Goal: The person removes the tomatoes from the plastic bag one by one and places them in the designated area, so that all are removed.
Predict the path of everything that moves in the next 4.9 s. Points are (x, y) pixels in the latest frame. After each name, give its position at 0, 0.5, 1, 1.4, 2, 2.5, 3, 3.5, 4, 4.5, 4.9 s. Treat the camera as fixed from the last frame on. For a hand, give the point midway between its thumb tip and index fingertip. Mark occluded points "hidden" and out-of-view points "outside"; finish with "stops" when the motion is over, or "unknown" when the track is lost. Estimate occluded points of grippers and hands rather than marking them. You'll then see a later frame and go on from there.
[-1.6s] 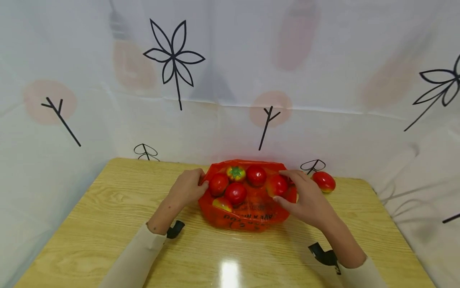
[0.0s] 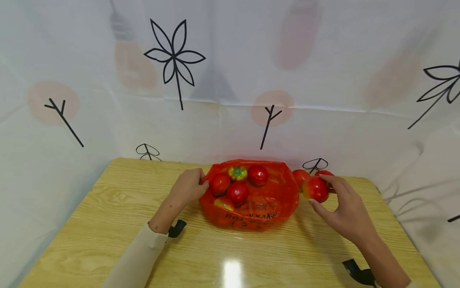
red tomato: (316, 190) (318, 192) (313, 197) (312, 200) (310, 201) stops
right hand: (322, 191) (323, 194) (320, 199) (318, 203) (316, 204) (316, 203) (317, 201) (314, 196) (298, 193) (281, 191) (272, 191)

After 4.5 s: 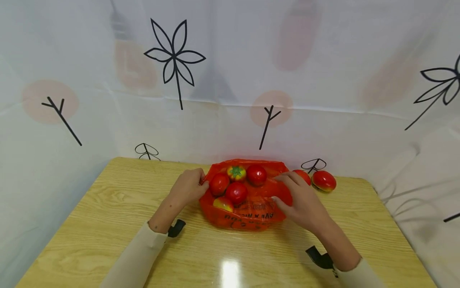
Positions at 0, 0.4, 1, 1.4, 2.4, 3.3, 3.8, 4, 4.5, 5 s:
right hand: (280, 191) (271, 191) (258, 197) (251, 199) (231, 208) (228, 212) (227, 214) (227, 213) (229, 210) (232, 206)

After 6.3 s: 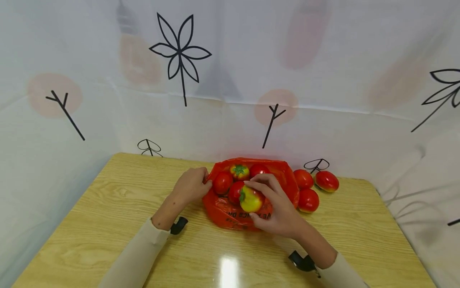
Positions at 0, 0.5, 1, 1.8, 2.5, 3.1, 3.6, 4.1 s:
yellow-red tomato with green stem: (252, 199) (261, 197) (272, 199) (286, 200) (297, 194) (309, 192) (316, 190) (323, 188)
right hand: (254, 201) (267, 199) (279, 201) (292, 201) (303, 195) (314, 191) (321, 190) (327, 188)

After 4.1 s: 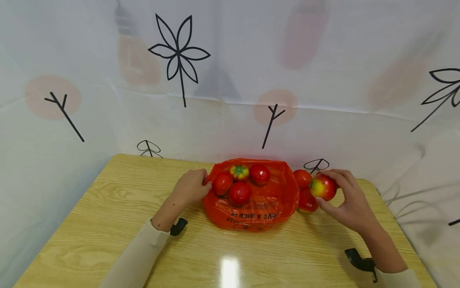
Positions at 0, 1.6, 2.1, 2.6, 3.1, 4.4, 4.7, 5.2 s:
yellow-red tomato with green stem: (323, 188) (339, 196) (340, 201) stops
right hand: (327, 188) (342, 195) (344, 200) (344, 203) (343, 200) (325, 189) (317, 189) (304, 185)

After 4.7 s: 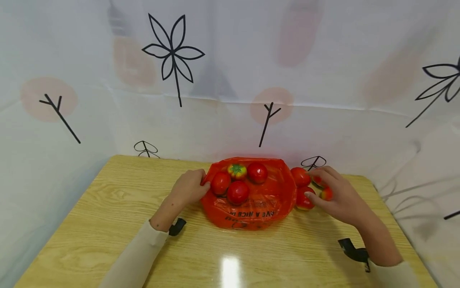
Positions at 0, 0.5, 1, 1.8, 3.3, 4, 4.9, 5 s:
right hand: (313, 187) (300, 182) (286, 178) (264, 180) (242, 194) (242, 197) stops

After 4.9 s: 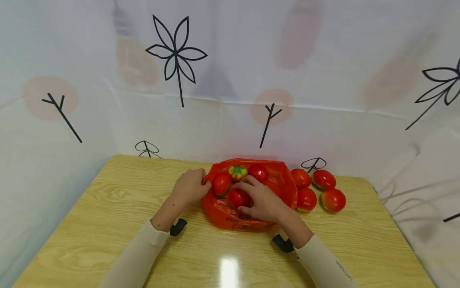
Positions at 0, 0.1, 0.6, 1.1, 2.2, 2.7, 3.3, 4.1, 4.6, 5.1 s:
red tomato: (239, 198) (240, 198) (242, 194) (247, 192) (257, 196) (263, 200) (271, 204) (284, 209) (291, 213) (299, 215)
right hand: (242, 200) (242, 200) (244, 197) (249, 195) (260, 197) (269, 201) (277, 205) (288, 212) (294, 216) (303, 217)

